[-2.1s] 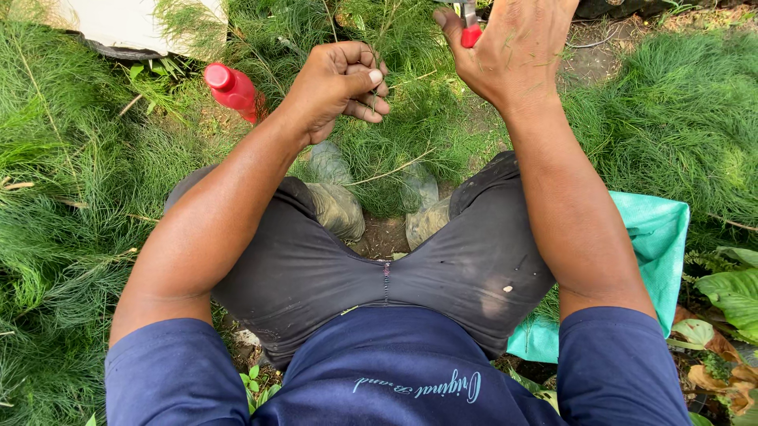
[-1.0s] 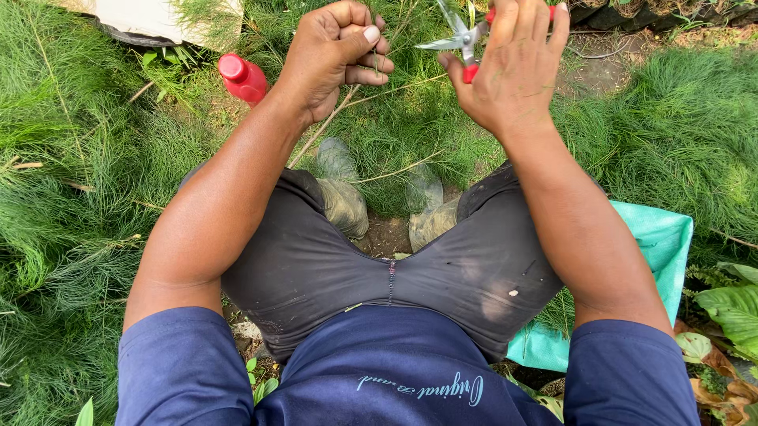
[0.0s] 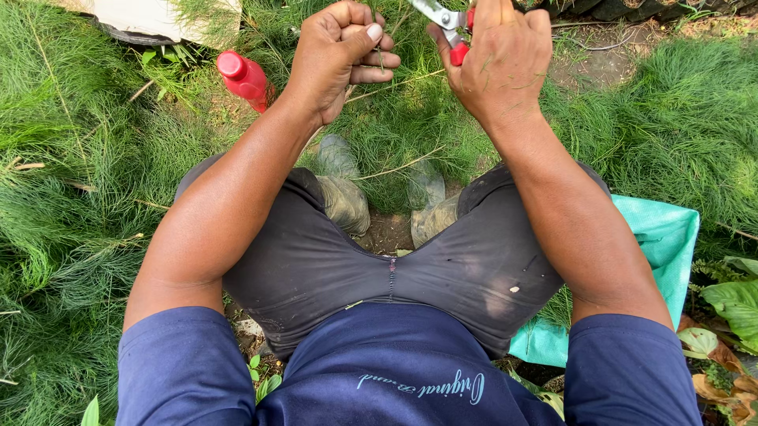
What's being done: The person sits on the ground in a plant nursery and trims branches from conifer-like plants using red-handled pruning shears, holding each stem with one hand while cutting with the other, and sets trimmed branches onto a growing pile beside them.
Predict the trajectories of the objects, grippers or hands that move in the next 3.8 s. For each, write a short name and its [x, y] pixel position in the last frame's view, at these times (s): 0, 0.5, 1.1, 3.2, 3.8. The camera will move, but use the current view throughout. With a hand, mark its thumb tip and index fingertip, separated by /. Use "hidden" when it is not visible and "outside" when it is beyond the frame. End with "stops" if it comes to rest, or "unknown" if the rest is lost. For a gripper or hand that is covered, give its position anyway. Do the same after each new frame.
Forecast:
red-handled pruning shears: [452, 26] [456, 63] [438, 38] [606, 117] [596, 360]
green conifer sprig: [377, 21] [361, 3] [362, 13] hidden hidden
left hand: [378, 27]/[378, 26] [363, 14]/[364, 10] [364, 33]/[370, 21] [428, 26]/[424, 20] [339, 42]/[343, 33]
right hand: [438, 39]/[479, 21] [424, 52]/[460, 29] [406, 52]/[452, 10] [596, 113]/[615, 111] [573, 347]/[593, 358]

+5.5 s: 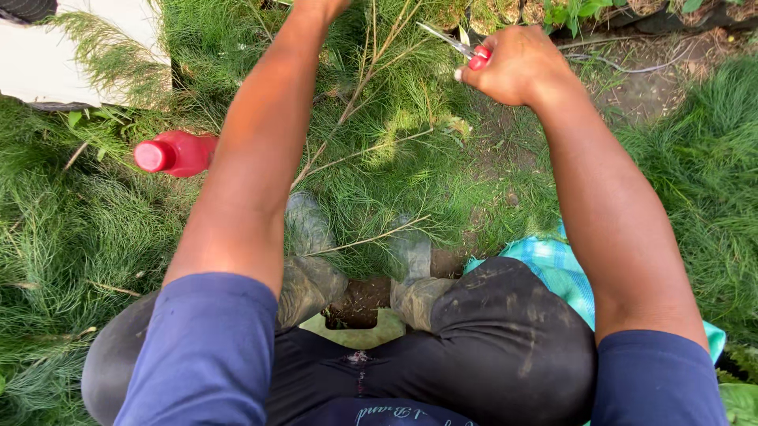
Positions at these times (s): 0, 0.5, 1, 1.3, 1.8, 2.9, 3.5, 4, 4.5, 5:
red-handled pruning shears: [473, 53] [424, 24] [482, 57] [459, 119] [434, 162] [462, 174] [465, 185] [474, 160] [408, 130] [227, 84]
green conifer sprig: hidden hidden hidden outside [362, 62] [398, 110] [350, 111] [304, 99] [252, 86] [54, 32]
right hand: [462, 77]/[491, 72] [424, 38]/[464, 5] [446, 68]/[475, 68] [425, 136]/[460, 125] [392, 171]/[456, 181] [422, 205]/[490, 187] [425, 204]/[483, 203] [429, 169]/[477, 185] [351, 162]/[380, 140] [191, 107]/[208, 88]

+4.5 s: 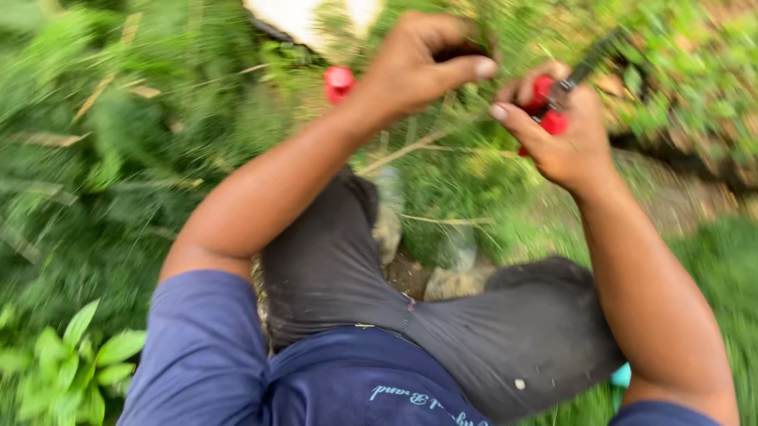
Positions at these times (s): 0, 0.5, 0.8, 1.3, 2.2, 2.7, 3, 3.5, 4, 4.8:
red-handled pruning shears: [554, 99] [434, 44] [433, 31] [473, 84] [536, 111] [473, 138] [501, 110] [474, 148] [495, 102] [480, 84]
green conifer sprig: [488, 30] outside outside outside outside outside [459, 2] outside [434, 10] [432, 28]
left hand: [486, 69]/[487, 58] [394, 46]/[396, 29] [383, 29]/[387, 18] [327, 27]/[331, 14] [345, 29]/[349, 18] [427, 40]/[430, 30] [437, 69]/[440, 57] [424, 60]/[427, 53] [418, 73]/[421, 66] [414, 92]/[417, 92]
right hand: [500, 111]/[530, 102] [398, 49]/[420, 41] [401, 45]/[418, 31] [467, 99]/[482, 66] [513, 118]/[529, 108] [449, 142]/[453, 128] [479, 107]/[471, 118] [448, 140]/[459, 134] [476, 84]/[468, 118] [440, 86]/[490, 51]

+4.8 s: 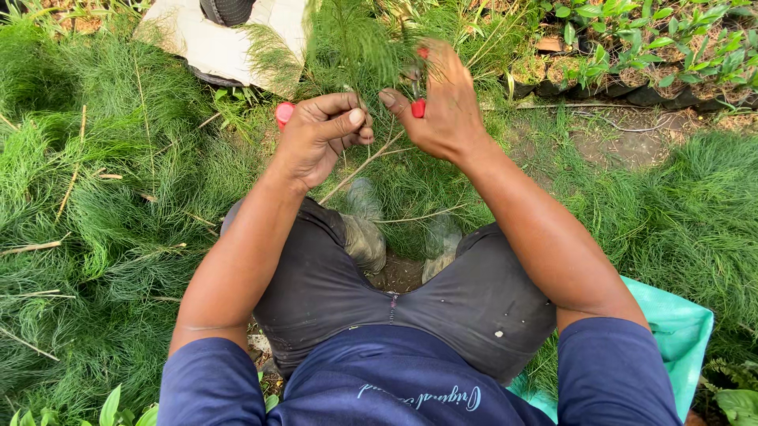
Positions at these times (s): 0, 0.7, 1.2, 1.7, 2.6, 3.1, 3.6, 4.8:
red-handled pruning shears: [418, 85] [441, 77] [460, 62] [422, 127] [447, 66] [456, 62] [485, 72] [454, 70]
green conifer sprig: [355, 50] [391, 67] [419, 76] [364, 72] [393, 87] [391, 89] [372, 78] [375, 89]
left hand: [357, 112]/[360, 110] [369, 116]/[373, 113] [378, 126]/[384, 122] [348, 115]/[352, 109] [375, 142]/[381, 141] [375, 147]/[381, 142] [361, 140]/[365, 138] [361, 158]/[366, 156]
right hand: [381, 97]/[418, 52] [406, 78]/[451, 47] [431, 62]/[464, 50] [394, 127]/[416, 106] [412, 69]/[462, 32] [431, 67]/[484, 21] [455, 62]/[465, 54] [421, 67]/[441, 67]

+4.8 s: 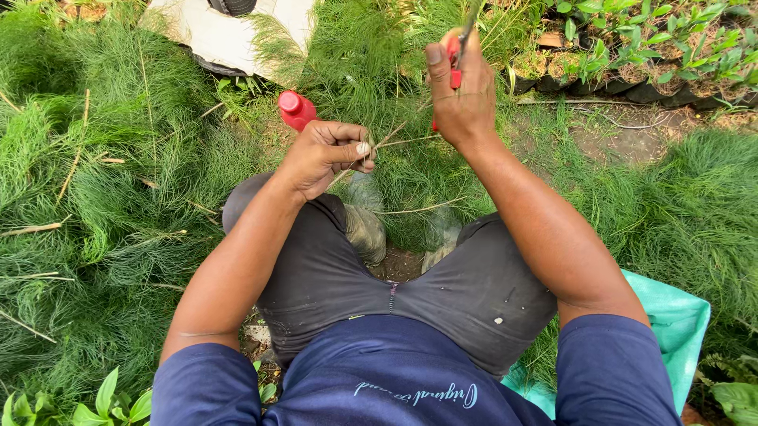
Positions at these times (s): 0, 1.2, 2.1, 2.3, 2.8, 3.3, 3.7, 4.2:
red-handled pruning shears: [457, 59] [477, 36] [454, 83] [455, 73] [489, 69] [524, 38] [465, 57] [492, 54]
green conifer sprig: [379, 77] [417, 91] [412, 86] [410, 93] [425, 108] [424, 85] [417, 76] [418, 64]
left hand: [364, 147]/[369, 145] [379, 159]/[382, 159] [369, 157]/[372, 157] [370, 162]/[374, 162] [378, 171]/[382, 169] [373, 129]/[376, 127] [379, 116]/[382, 113] [374, 106]/[377, 104]
right hand: [425, 55]/[445, 57] [451, 38]/outside [433, 78]/[453, 48] [430, 65]/[456, 24] [496, 23]/[484, 41] [488, 55]/[549, 3] [449, 65]/[506, 7] [459, 55]/[501, 43]

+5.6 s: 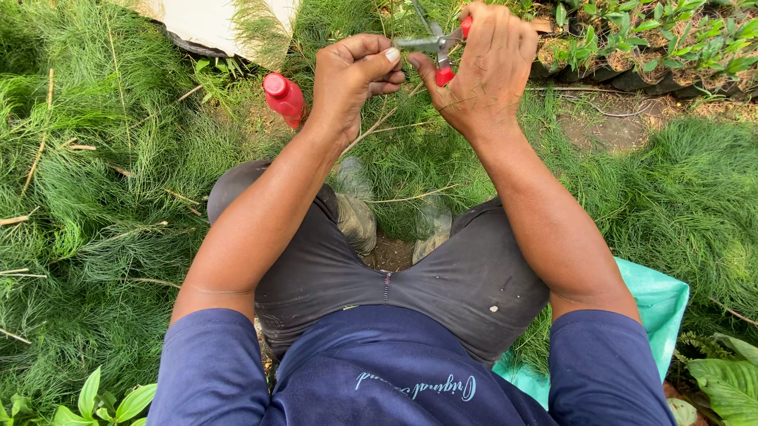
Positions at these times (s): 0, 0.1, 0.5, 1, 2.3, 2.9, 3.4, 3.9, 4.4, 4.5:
red-handled pruning shears: [445, 47] [459, 49] [487, 55] [570, 116] [554, 185] [468, 89] [470, 91] [501, 123] [476, 118] [475, 110]
green conifer sprig: [396, 30] [400, 27] [427, 29] hidden hidden hidden hidden hidden hidden hidden
green conifer sprig: hidden hidden hidden hidden hidden hidden hidden [509, 23] outside outside
left hand: [392, 51]/[395, 51] [394, 53]/[397, 51] [419, 59]/[423, 55] [486, 64]/[486, 57] [433, 34]/[428, 38] [461, 44]/[456, 43] [482, 55]/[480, 52] [517, 1]/[503, 6] outside outside
right hand: [422, 57]/[470, 19] [435, 39]/[466, 43] [450, 47]/[461, 39] [589, 116]/[582, 116] [534, 185]/[535, 193] [445, 80]/[460, 101] [459, 91]/[480, 110] [482, 122]/[502, 132] [452, 118]/[477, 139] [450, 106]/[477, 135]

